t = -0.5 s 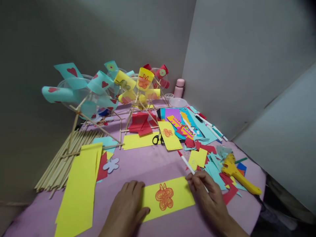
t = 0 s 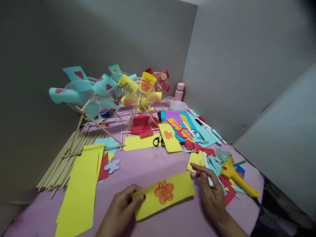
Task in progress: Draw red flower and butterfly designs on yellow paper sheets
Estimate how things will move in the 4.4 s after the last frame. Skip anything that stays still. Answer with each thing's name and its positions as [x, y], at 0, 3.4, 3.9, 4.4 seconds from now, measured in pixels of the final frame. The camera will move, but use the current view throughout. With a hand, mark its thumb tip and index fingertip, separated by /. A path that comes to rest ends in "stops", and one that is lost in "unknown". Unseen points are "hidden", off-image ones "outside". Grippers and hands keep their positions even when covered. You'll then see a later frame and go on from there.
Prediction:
white marker with red tip: [208, 171] [184, 154] [190, 156] hidden
yellow sheet with red butterfly drawing: [164, 194] [161, 182] [167, 178] hidden
yellow sheet with red butterfly drawing: [170, 137] [158, 165] [161, 165] hidden
right hand: [199, 172]/[194, 168] [177, 163]/[177, 165] [182, 162]/[189, 165] unknown

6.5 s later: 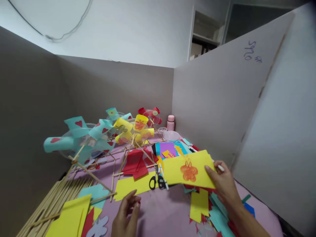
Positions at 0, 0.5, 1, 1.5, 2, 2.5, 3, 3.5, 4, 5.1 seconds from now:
white marker with red tip: [220, 167] [194, 150] [196, 149] [175, 193] [176, 194] [176, 195] [174, 193] [174, 195] [175, 191] [176, 192]
yellow sheet with red butterfly drawing: [189, 170] [176, 155] [173, 160] stops
blank yellow paper sheet: [133, 186] [133, 186] [133, 186] [134, 185] [138, 184] [141, 195] [142, 192] [140, 193] [141, 195] [143, 211]
right hand: [203, 166]/[214, 168] [187, 146]/[188, 144] [185, 150]/[187, 148] [170, 208]/[163, 198] [172, 208]/[167, 206] [172, 210]/[168, 213] [171, 210]/[167, 210] [172, 210]/[168, 211] [172, 207]/[168, 206] [169, 206]/[167, 205]

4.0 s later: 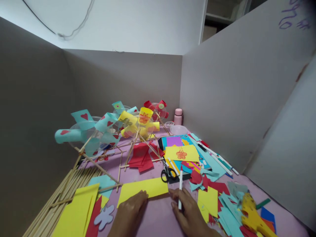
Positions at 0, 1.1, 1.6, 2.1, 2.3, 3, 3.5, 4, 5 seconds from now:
white marker with red tip: [180, 188] [182, 189] [194, 195] [213, 213] [209, 214] [195, 215] [193, 212] [197, 207] [209, 208]
blank yellow paper sheet: [144, 190] [144, 203] [163, 223] outside outside outside outside outside outside
blank yellow paper sheet: hidden hidden [143, 202] [143, 202] [143, 202] [143, 202] [137, 194] outside [173, 236]
left hand: [146, 201]/[149, 197] [133, 203]/[137, 194] outside outside outside/[126, 221] [145, 231]/outside [143, 199]/[146, 199] [159, 214]/[157, 230] [163, 236]/[166, 230]
right hand: [177, 204]/[173, 203] [174, 203]/[172, 202] [186, 207]/[195, 209] [201, 216]/[211, 223] [198, 221]/[209, 226] [187, 230]/[194, 236] [184, 231]/outside [189, 225]/[196, 223] [194, 209]/[203, 215]

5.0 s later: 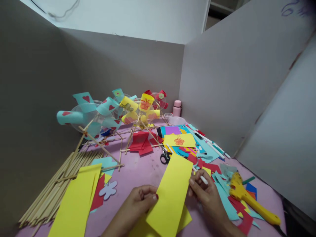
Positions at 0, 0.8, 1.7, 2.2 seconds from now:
white marker with red tip: [201, 178] [193, 182] [205, 180] [196, 177]
blank yellow paper sheet: [184, 219] hidden [167, 223] [144, 164]
blank yellow paper sheet: [171, 194] [175, 197] [186, 193] [182, 187]
right hand: [189, 178]/[196, 184] [180, 192]/[182, 183] [192, 186]/[199, 182] [187, 184]/[193, 184]

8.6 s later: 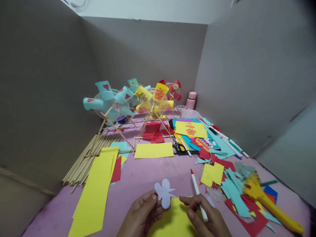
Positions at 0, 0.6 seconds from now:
blank yellow paper sheet: [174, 221] [172, 214]
pale lilac butterfly stencil: [164, 193] [176, 216]
left hand: [161, 194]/[166, 196] [168, 234]/[177, 222]
right hand: [190, 209]/[190, 214] [192, 203]/[195, 209]

